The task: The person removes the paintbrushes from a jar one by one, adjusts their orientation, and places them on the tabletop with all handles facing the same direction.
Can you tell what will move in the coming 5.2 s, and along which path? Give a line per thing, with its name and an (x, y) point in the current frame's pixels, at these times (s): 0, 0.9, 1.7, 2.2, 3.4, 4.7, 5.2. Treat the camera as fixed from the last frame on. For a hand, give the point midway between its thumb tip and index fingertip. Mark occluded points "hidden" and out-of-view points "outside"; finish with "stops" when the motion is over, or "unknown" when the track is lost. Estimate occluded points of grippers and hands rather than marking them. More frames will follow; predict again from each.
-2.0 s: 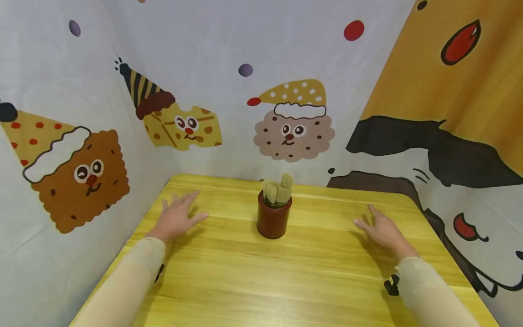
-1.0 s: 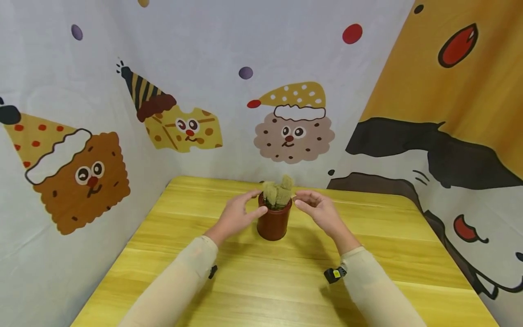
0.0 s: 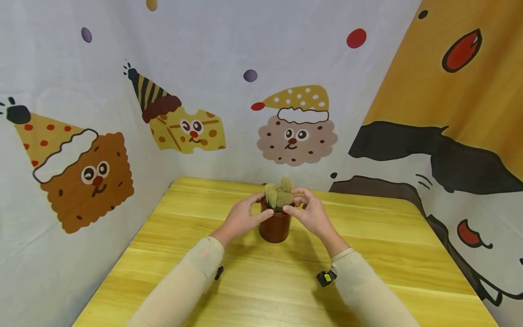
yellow-handled paintbrush: hidden (283, 198) (302, 177) (312, 179) (312, 195) (308, 209) (306, 215)
right hand: (288, 200) (289, 182) (312, 155) (325, 154) (324, 171) (317, 187) (315, 192)

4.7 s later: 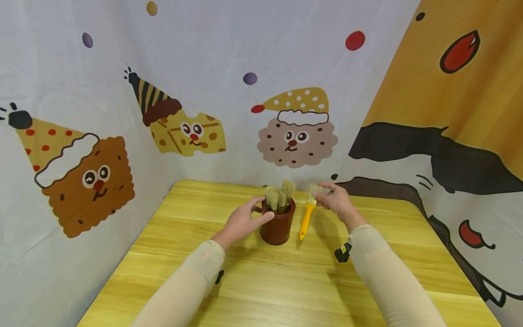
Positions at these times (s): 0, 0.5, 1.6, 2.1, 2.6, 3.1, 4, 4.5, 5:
yellow-handled paintbrush: (309, 211) (307, 216) (305, 222) (304, 227) (304, 230) stops
right hand: (318, 189) (316, 194) (313, 201) (311, 205) (309, 211) (307, 215) (308, 215) (315, 207) (326, 179)

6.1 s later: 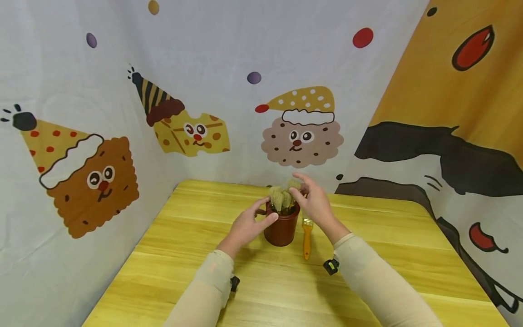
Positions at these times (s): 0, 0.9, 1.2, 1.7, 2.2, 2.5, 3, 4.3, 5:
yellow-handled paintbrush: (293, 193) (289, 195) (291, 193) (291, 192) (293, 189) (303, 178) (326, 185) (334, 215) (327, 223)
right hand: (292, 182) (289, 185) (292, 178) (295, 171) (299, 166) (316, 152) (340, 159) (343, 190) (335, 197)

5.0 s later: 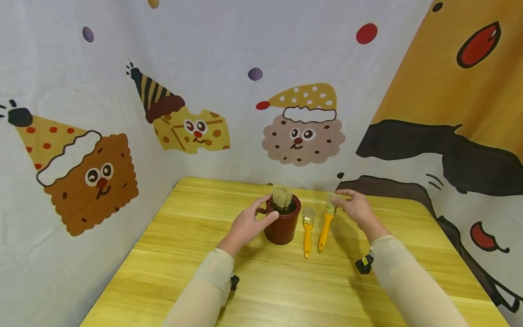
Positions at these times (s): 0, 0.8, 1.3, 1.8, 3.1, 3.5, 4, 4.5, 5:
yellow-handled paintbrush: (328, 222) (319, 231) (320, 233) stops
right hand: (336, 195) (327, 206) (326, 209) (326, 210) (326, 213) (327, 210) (330, 203) (327, 194) (321, 190)

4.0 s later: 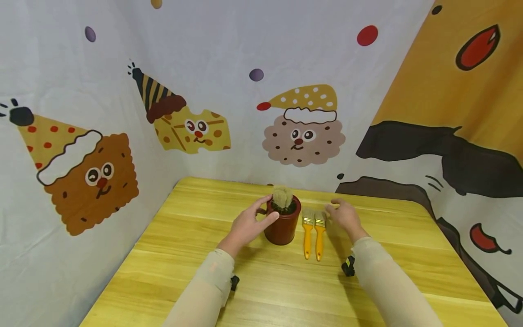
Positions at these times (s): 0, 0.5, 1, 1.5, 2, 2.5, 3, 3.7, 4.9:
yellow-handled paintbrush: hidden hidden hidden hidden hidden hidden hidden (288, 200) (300, 189)
right hand: (331, 204) (327, 195) (321, 191) (311, 191) (300, 193) (292, 195) (288, 197) (285, 195) (303, 172)

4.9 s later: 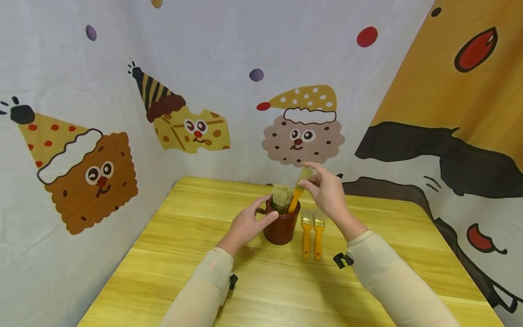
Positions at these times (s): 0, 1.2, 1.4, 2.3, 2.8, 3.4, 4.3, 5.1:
yellow-handled paintbrush: (299, 189) (324, 182) (330, 186) (345, 205) (347, 218) (334, 232) (330, 234) (330, 235)
right hand: (302, 172) (334, 162) (339, 165) (351, 182) (352, 196) (336, 209) (331, 216) (332, 217)

